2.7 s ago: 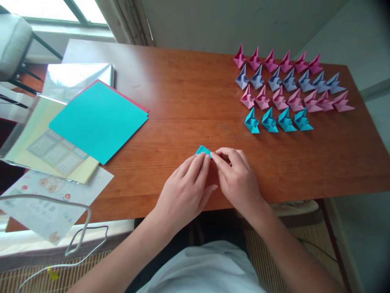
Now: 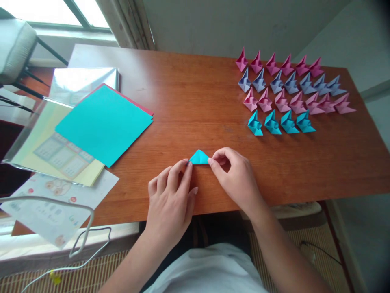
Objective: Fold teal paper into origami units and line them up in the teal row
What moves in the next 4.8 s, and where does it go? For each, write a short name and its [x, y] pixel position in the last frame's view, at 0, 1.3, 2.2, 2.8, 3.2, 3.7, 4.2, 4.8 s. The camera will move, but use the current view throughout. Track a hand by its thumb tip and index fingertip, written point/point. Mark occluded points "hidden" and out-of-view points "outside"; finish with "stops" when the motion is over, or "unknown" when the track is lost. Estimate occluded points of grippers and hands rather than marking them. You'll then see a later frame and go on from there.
small folded teal paper: [199, 158] [211, 168] [208, 168] [208, 164] [211, 160] [216, 165] [215, 166] [210, 169]
left hand: [192, 187]/[193, 165] [204, 178]/[193, 191] [212, 167]/[206, 171] [204, 160]/[202, 158] [207, 166]/[207, 155] [210, 171]/[214, 158] [211, 177]/[213, 158] [208, 171]/[212, 159]
right hand: [210, 160]/[212, 163] [219, 167]/[219, 164] [211, 169]/[210, 179] [211, 173]/[207, 178] [214, 167]/[208, 167] [215, 169]/[211, 166] [219, 171]/[212, 168] [218, 170]/[209, 165]

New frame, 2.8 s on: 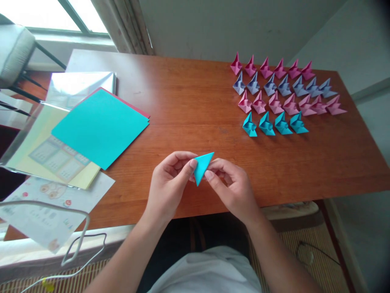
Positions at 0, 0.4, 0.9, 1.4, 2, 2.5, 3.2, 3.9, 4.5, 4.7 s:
small folded teal paper: [203, 165] [206, 161] [212, 167] [211, 167] [205, 170] [201, 168] [204, 166] [205, 168] [207, 167] [208, 169]
left hand: [199, 161]/[197, 160] [203, 168]/[203, 157] [205, 172]/[210, 160] [207, 178]/[209, 159] [204, 172]/[208, 160] [202, 168]/[206, 158] [214, 171]/[215, 160] [215, 173]/[211, 171] [215, 173]/[210, 177] [218, 177]/[210, 182]
right hand: [206, 174]/[202, 179] [210, 168]/[204, 168] [211, 170]/[207, 167] [215, 172]/[208, 169] [213, 171]/[204, 166] [210, 172]/[202, 166] [215, 173]/[205, 163] [217, 169]/[210, 163] [213, 167]/[211, 166] [211, 168]/[210, 166]

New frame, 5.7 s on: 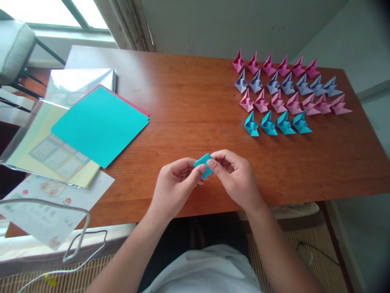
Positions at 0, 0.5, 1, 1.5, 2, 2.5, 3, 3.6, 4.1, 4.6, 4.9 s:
left hand: [209, 166]/[207, 174] [212, 172]/[205, 178] [203, 165]/[204, 170] [206, 169]/[203, 172] [199, 176]/[209, 165] [200, 174]/[210, 164] [202, 172]/[208, 166] [204, 165]/[208, 164] [205, 161]/[204, 163] [202, 156]/[203, 156] [200, 162]/[204, 160]
right hand: [207, 163]/[206, 165] [207, 164]/[207, 163] [208, 162]/[207, 161] [208, 163]/[207, 160] [210, 159]/[209, 161] [209, 172]/[206, 165] [210, 170]/[205, 168] [214, 165]/[209, 166] [211, 159]/[209, 163] stops

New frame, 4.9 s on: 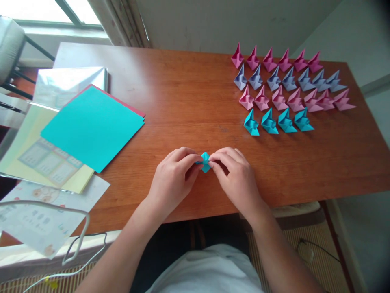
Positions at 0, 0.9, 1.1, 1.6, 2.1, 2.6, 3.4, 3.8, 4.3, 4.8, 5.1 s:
small folded teal paper: [205, 162] [206, 166] [207, 166] [206, 166] [207, 166] [207, 167] [207, 167] [208, 166] [207, 167] [209, 167] [211, 169]
left hand: [199, 164]/[203, 162] [202, 173]/[207, 167] [202, 173]/[207, 167] [203, 171]/[207, 167] [202, 170]/[208, 167] [202, 170]/[207, 169] [203, 165]/[204, 159] [204, 163]/[205, 157] [206, 165]/[206, 157] [210, 171]/[206, 165] [213, 174]/[207, 171]
right hand: [211, 162]/[209, 164] [215, 171]/[206, 167] [215, 171]/[207, 171] [208, 168]/[207, 172] [210, 168]/[207, 171] [211, 167]/[210, 170] [212, 163]/[214, 165] [211, 161]/[214, 164] [212, 164]/[213, 167] [218, 169]/[217, 172] [215, 170]/[216, 157]

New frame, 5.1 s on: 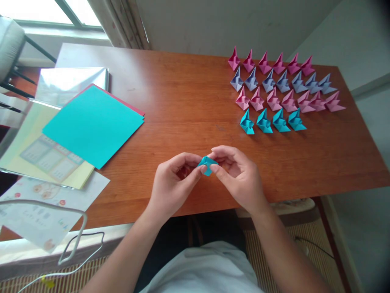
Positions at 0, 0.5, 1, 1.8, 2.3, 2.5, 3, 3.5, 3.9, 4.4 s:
small folded teal paper: [207, 165] [204, 168] [206, 165] [208, 172] [209, 162] [211, 163] [209, 157] [208, 158] [211, 165] [211, 166]
left hand: [209, 169]/[203, 167] [208, 169]/[205, 167] [211, 166]/[204, 167] [215, 173]/[207, 179] [209, 160]/[207, 171] [208, 162]/[207, 174] [205, 158]/[206, 170] [204, 157]/[204, 170] [210, 163]/[209, 176] [211, 164]/[208, 177]
right hand: [211, 166]/[212, 153] [207, 165]/[205, 169] [210, 162]/[209, 161] [210, 164]/[213, 170] [211, 159]/[209, 173] [209, 163]/[213, 176] [208, 162]/[208, 176] [208, 162]/[209, 174] [212, 156]/[210, 162] [213, 156]/[211, 163]

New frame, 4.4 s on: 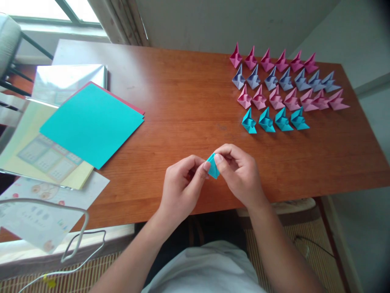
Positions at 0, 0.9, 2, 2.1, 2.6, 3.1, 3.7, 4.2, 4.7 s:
small folded teal paper: [213, 166] [214, 165] [207, 157] [208, 157] [208, 156] [207, 156] [208, 163] [207, 157] [209, 161]
left hand: [212, 164]/[209, 177] [215, 166]/[211, 177] [204, 158]/[205, 168] [205, 159]/[206, 168] [204, 160]/[205, 169] [205, 160]/[204, 167] [207, 163]/[208, 171] [203, 157]/[205, 163] [208, 167]/[203, 163]
right hand: [214, 156]/[213, 163] [217, 156]/[215, 162] [205, 162]/[207, 160] [205, 163]/[206, 161] [204, 163]/[206, 160] [207, 162]/[206, 157] [214, 157]/[211, 163] [209, 163]/[207, 158] [212, 165]/[210, 165]

